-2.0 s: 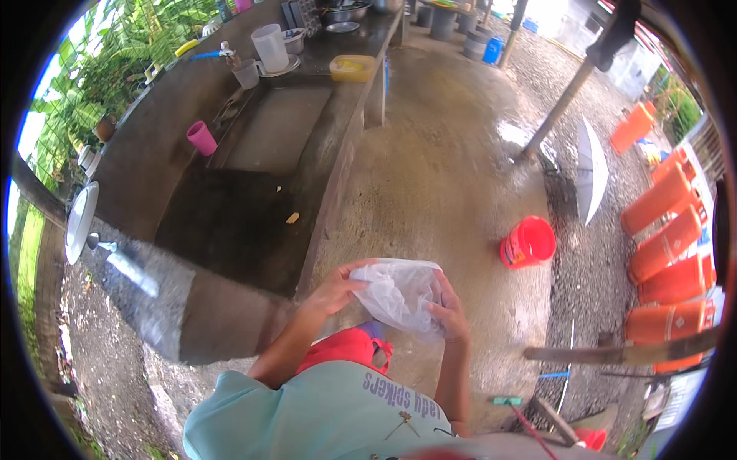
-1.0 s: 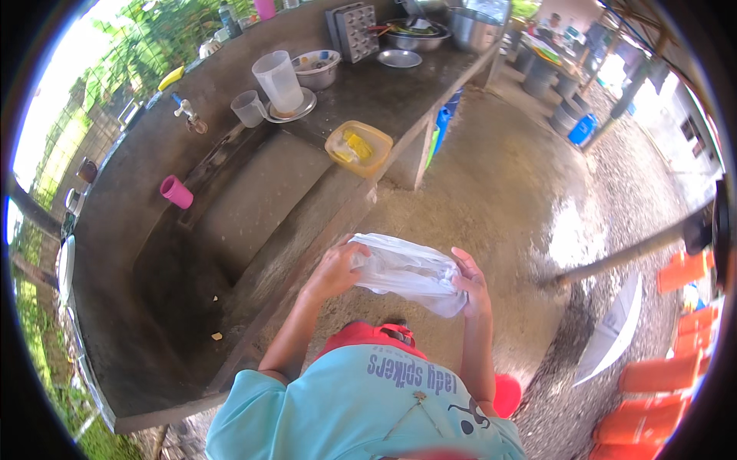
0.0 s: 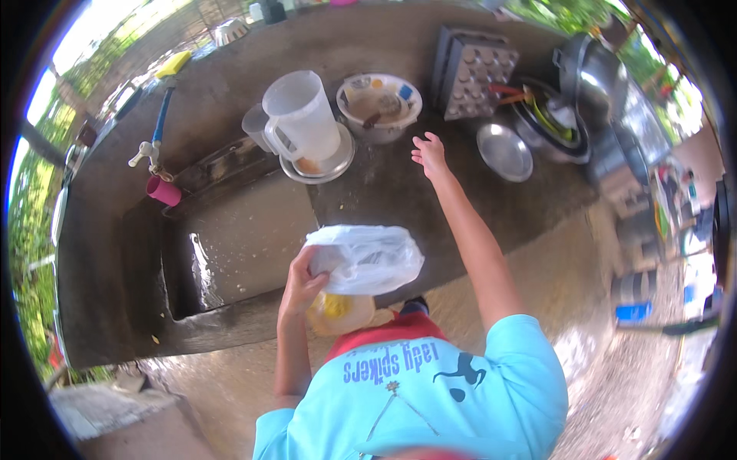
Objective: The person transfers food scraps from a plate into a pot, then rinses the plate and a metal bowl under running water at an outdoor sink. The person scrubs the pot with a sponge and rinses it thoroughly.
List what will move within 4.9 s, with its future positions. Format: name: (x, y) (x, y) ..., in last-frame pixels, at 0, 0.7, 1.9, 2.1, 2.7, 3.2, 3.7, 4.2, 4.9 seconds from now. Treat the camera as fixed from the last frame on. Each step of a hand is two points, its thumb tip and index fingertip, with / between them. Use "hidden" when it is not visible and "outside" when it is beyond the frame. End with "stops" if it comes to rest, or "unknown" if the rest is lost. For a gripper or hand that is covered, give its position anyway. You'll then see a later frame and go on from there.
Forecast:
white plastic bag: (364, 259) (378, 225) (331, 237) (344, 241) (358, 246) (358, 236) (358, 238) (355, 232) (336, 219)
white bowl with colorful patterned rim: (379, 103) (382, 114) (414, 238) stops
metal serving spoon with dark handle: (380, 112) (380, 112) (380, 112) (380, 112) (380, 112) (380, 112) (380, 112) (380, 112) (410, 256)
round metal pot lid: hidden hidden (402, 152) (402, 152) (402, 152) (396, 144) (407, 95) (376, 105) (395, 105)
left hand: (324, 278)/(329, 250) (346, 257)/(338, 230) (294, 272)/(278, 246) (316, 267)/(307, 243) (336, 267)/(327, 243) (339, 260)/(329, 239) (339, 263)/(326, 242) (338, 255)/(322, 241) (351, 244)/(318, 224)
right hand: (412, 138)/(423, 134) (405, 134)/(419, 126) (452, 222)/(452, 216) (448, 230)/(448, 224) (432, 204)/(434, 182) (414, 159)/(415, 153) (430, 91)/(432, 91) (387, 108)/(385, 104) (423, 241)/(404, 234)

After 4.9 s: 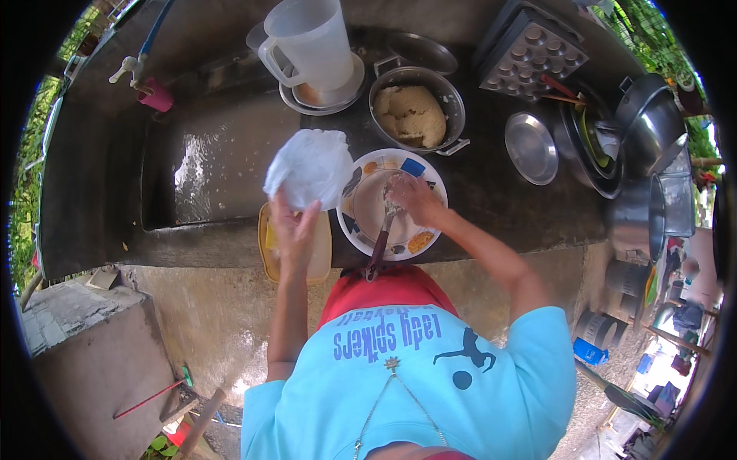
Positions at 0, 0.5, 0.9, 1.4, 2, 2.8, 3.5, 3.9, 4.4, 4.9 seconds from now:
white plastic bag: (309, 169) (353, 168) (371, 157) (363, 144) (349, 177) (315, 157) (319, 157) (320, 154) (333, 159) (374, 176)
metal serving spoon with dark handle: (387, 224) (379, 207) (400, 188) (380, 171) (372, 192) (372, 215) (377, 208) stops
left hand: (317, 202)/(288, 171) (367, 212)/(335, 175) (365, 209)/(356, 169) (346, 187)/(345, 156) (336, 222)/(328, 183) (317, 193)/(291, 157) (295, 173)/(287, 154) (303, 173)/(293, 153) (315, 179)/(306, 158) (337, 198)/(334, 184)
right hand: (408, 209)/(390, 196) (393, 200)/(391, 196) (399, 173)/(398, 171) (414, 155)/(406, 139) (397, 173)/(413, 165) (405, 188)/(413, 180) (404, 141)/(391, 112) (401, 122)/(396, 106) (413, 119)/(414, 90) (408, 121)/(412, 88)

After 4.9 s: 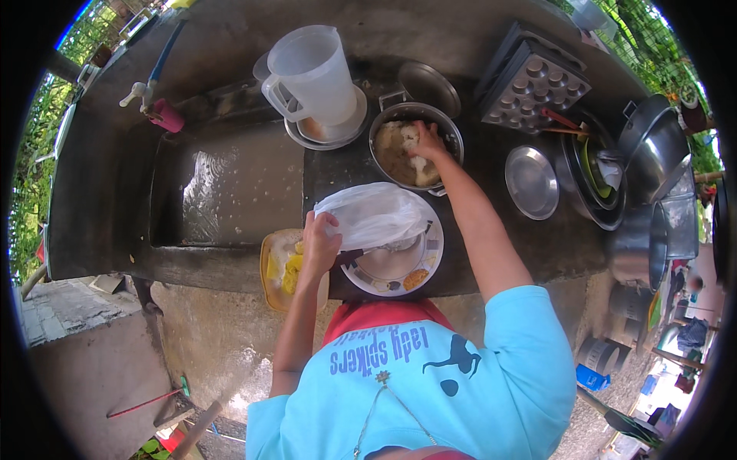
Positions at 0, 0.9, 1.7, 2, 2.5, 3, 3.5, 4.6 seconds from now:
white plastic bag: (372, 215) (376, 227) (367, 232) (369, 234) (374, 233) (388, 238) (386, 234) (386, 231)
clump of leftover rice: (408, 153) (401, 182) (365, 216) (369, 222) (407, 155) (405, 155) (404, 159) (407, 145)
left hand: (336, 235)/(333, 222) (360, 249)/(355, 206) (344, 227)/(349, 201) (341, 246)/(357, 210) (318, 243)/(340, 209) (335, 249)/(352, 214) (334, 243)/(347, 211) (339, 240)/(348, 204)
right hand: (409, 156)/(415, 122) (398, 188)/(419, 163) (372, 225)/(371, 198) (376, 236)/(381, 206) (421, 235)/(407, 216) (403, 153)/(394, 141) (405, 149)/(389, 134) (399, 172)/(392, 162)

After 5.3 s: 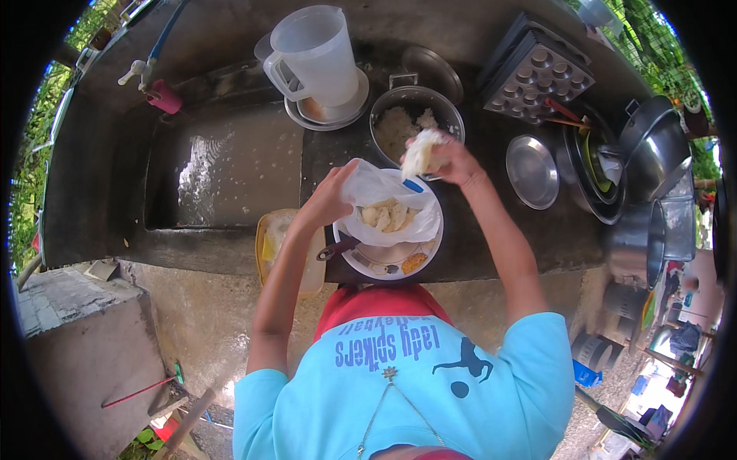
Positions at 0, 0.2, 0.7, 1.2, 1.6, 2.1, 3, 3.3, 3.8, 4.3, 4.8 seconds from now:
clump of leftover rice: (420, 153) (389, 201) (408, 140) (405, 141) (405, 138) (409, 150) (410, 131) (424, 119) (407, 136) (435, 123) (381, 188)
left hand: (347, 208)/(356, 161) (347, 209)/(356, 160) (335, 223)/(348, 175) (334, 219)/(345, 172) (332, 221)/(344, 174) (336, 216)/(346, 171) (335, 224)/(344, 177) (337, 220)/(347, 172) (336, 223)/(344, 176) (338, 216)/(344, 168) (340, 212)/(347, 161)
right hand: (433, 149)/(423, 137) (387, 196)/(380, 179) (414, 125)/(418, 113) (394, 127)/(400, 108) (402, 138)/(398, 125) (398, 153)/(405, 125) (420, 141)/(411, 116) (430, 128)/(425, 100) (412, 147)/(415, 115) (444, 137)/(437, 109) (398, 206)/(381, 170)

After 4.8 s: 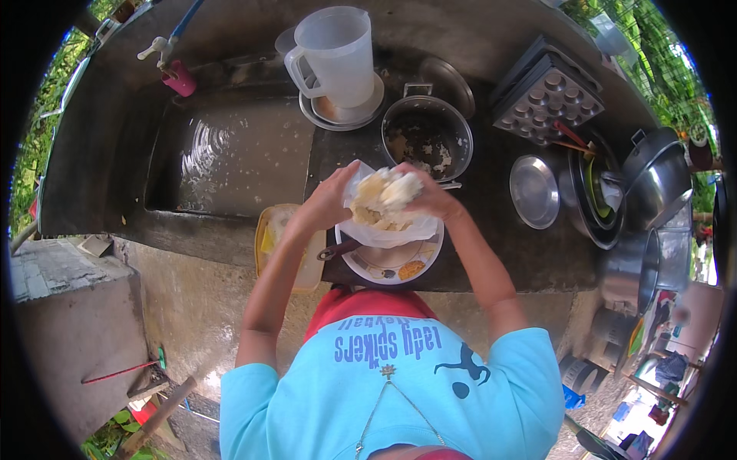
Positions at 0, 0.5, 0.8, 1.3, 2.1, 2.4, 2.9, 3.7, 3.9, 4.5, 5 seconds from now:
white plastic bag: (385, 215) (392, 214) (389, 215) (396, 220) (393, 220) (393, 221) (396, 219) (397, 219) (398, 218) (400, 211) (396, 216)
clump of leftover rice: (387, 193) (382, 214) (378, 213) (404, 213) (404, 213) (404, 213) (404, 213) (404, 213) (404, 213) (408, 147) (393, 203)
left hand: (345, 212)/(357, 162) (333, 219)/(356, 173) (345, 217)/(367, 177) (390, 168)/(379, 182) (389, 163)/(378, 172) (386, 162)/(376, 171) (386, 157)/(376, 166) (386, 158)/(379, 167) (388, 159)/(380, 168) (376, 173)/(379, 166) (350, 191)/(365, 182)
right hand: (403, 212)/(390, 175) (410, 245)/(408, 199) (403, 222)/(395, 199) (428, 161)/(427, 160) (387, 145)/(383, 135) (383, 155)/(379, 151) (398, 160)/(396, 160) (385, 128)/(405, 131) (383, 126)/(399, 127) (406, 128)/(397, 137) (397, 183)/(383, 176)

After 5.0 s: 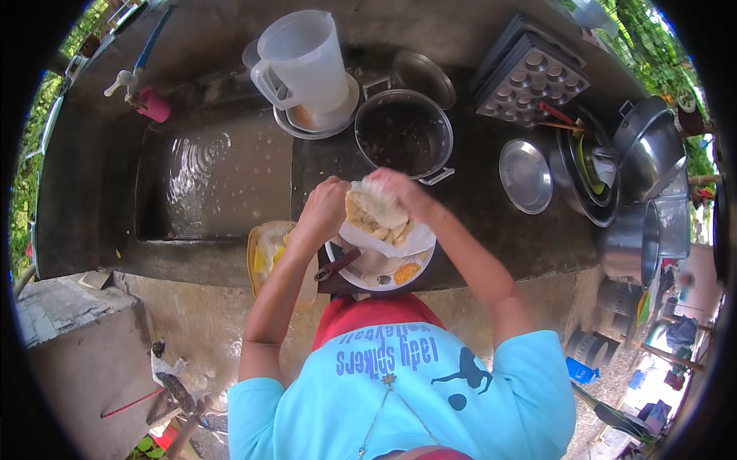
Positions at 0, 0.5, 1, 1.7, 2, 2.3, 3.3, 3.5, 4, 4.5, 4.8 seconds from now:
white plastic bag: (385, 222) (382, 220) (382, 220) (382, 220) (378, 226) (376, 227) (396, 240) (384, 245) (376, 252) (366, 251) (379, 242)
clump of leftover rice: (379, 209) (378, 218) (378, 218) (378, 218) (368, 220) (363, 221) (400, 237) (399, 233) hidden hidden hidden
left hand: (334, 203)/(348, 190) (346, 190)/(361, 157) (358, 186)/(364, 154) (343, 191)/(355, 160) (335, 196)/(346, 166) (339, 205)/(341, 168) (368, 241)/(380, 227) (380, 238)/(395, 192) (382, 227)/(394, 213) (375, 228)/(391, 209) (372, 216)/(386, 209)
right hand: (381, 188)/(367, 182) (397, 135)/(394, 134) (398, 158)/(395, 156) (385, 124)/(385, 129) (363, 194)/(368, 195) (371, 217)/(367, 211) (444, 224)/(438, 212) (426, 242)/(407, 221) (389, 225)/(386, 220) (376, 246)/(380, 239) (382, 216)/(372, 207)

